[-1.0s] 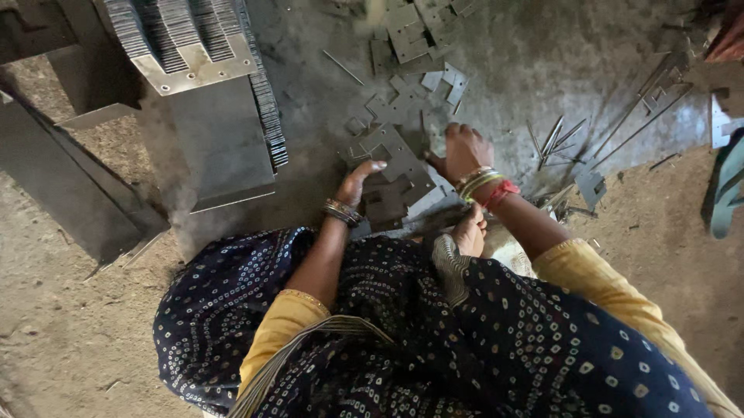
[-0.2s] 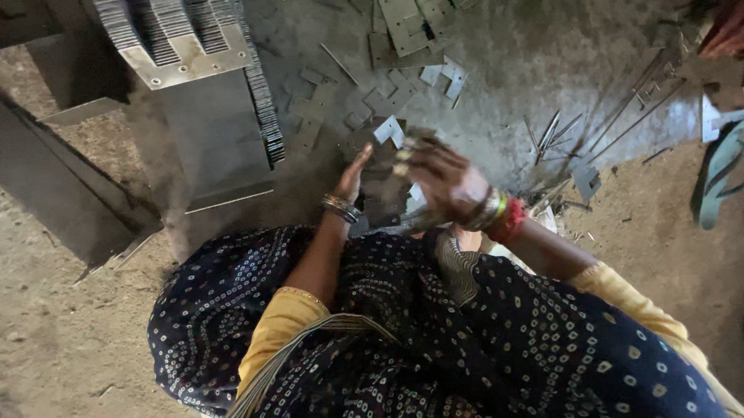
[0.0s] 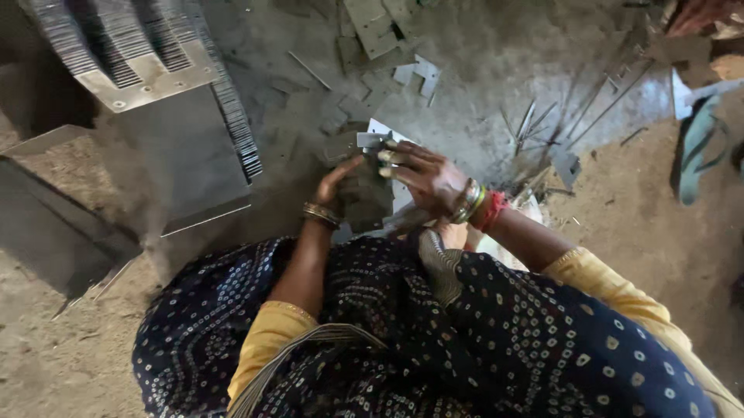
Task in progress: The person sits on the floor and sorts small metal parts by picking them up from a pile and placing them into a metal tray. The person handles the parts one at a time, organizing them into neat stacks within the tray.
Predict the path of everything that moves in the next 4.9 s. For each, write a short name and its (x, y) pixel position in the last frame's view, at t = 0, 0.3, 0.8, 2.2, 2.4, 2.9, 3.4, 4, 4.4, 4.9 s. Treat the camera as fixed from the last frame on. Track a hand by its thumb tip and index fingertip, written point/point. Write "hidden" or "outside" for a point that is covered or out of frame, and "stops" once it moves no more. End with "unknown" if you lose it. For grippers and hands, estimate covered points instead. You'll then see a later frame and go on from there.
bunch of notched metal plates: (370, 192) (375, 182) (375, 174) (361, 170) (360, 175) (354, 172) (236, 127) (215, 151) (188, 158) (187, 89)
small dark notched metal piece: (565, 165) (565, 165) (565, 165) (565, 159) (591, 152) (456, 117) (355, 159) hidden hidden hidden
small shiny notched metal piece: (373, 140) (416, 145) (422, 143) hidden hidden hidden hidden hidden hidden hidden
left hand: (346, 164)/(364, 157) (352, 162)/(368, 159) (358, 159)/(366, 152) (329, 149)/(335, 135) (347, 161)/(359, 156) (345, 164)/(356, 157) (268, 147)/(235, 100) (216, 201)/(195, 139) (168, 191)/(65, 111) (181, 118)/(57, 42)
right hand: (406, 176)/(385, 170) (408, 160)/(411, 124) (416, 159)/(409, 141) (559, 164)/(575, 139) (584, 151)/(585, 143) (439, 132)/(434, 104) (353, 144)/(343, 114) (241, 181)/(201, 116) (246, 173)/(211, 122) (219, 124)/(234, 25)

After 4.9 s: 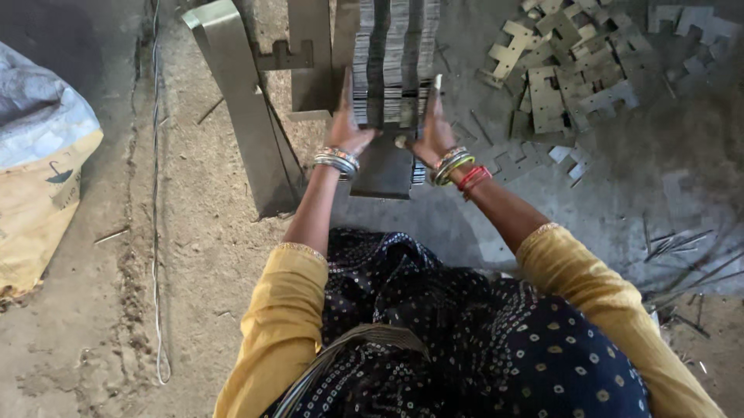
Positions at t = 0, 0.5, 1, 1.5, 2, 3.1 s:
bunch of notched metal plates: (391, 111) (386, 110) (387, 103) (386, 111) (387, 109) (374, 115)
left hand: (378, 128)/(344, 69) (378, 129)/(335, 65) (363, 134)/(351, 90) (368, 126)/(353, 102) (364, 89)/(343, 94) (315, 76)/(312, 63)
right hand: (398, 138)/(436, 80) (409, 131)/(440, 83) (416, 129)/(420, 93) (417, 125)/(419, 101) (418, 121)/(417, 101) (413, 126)/(411, 95)

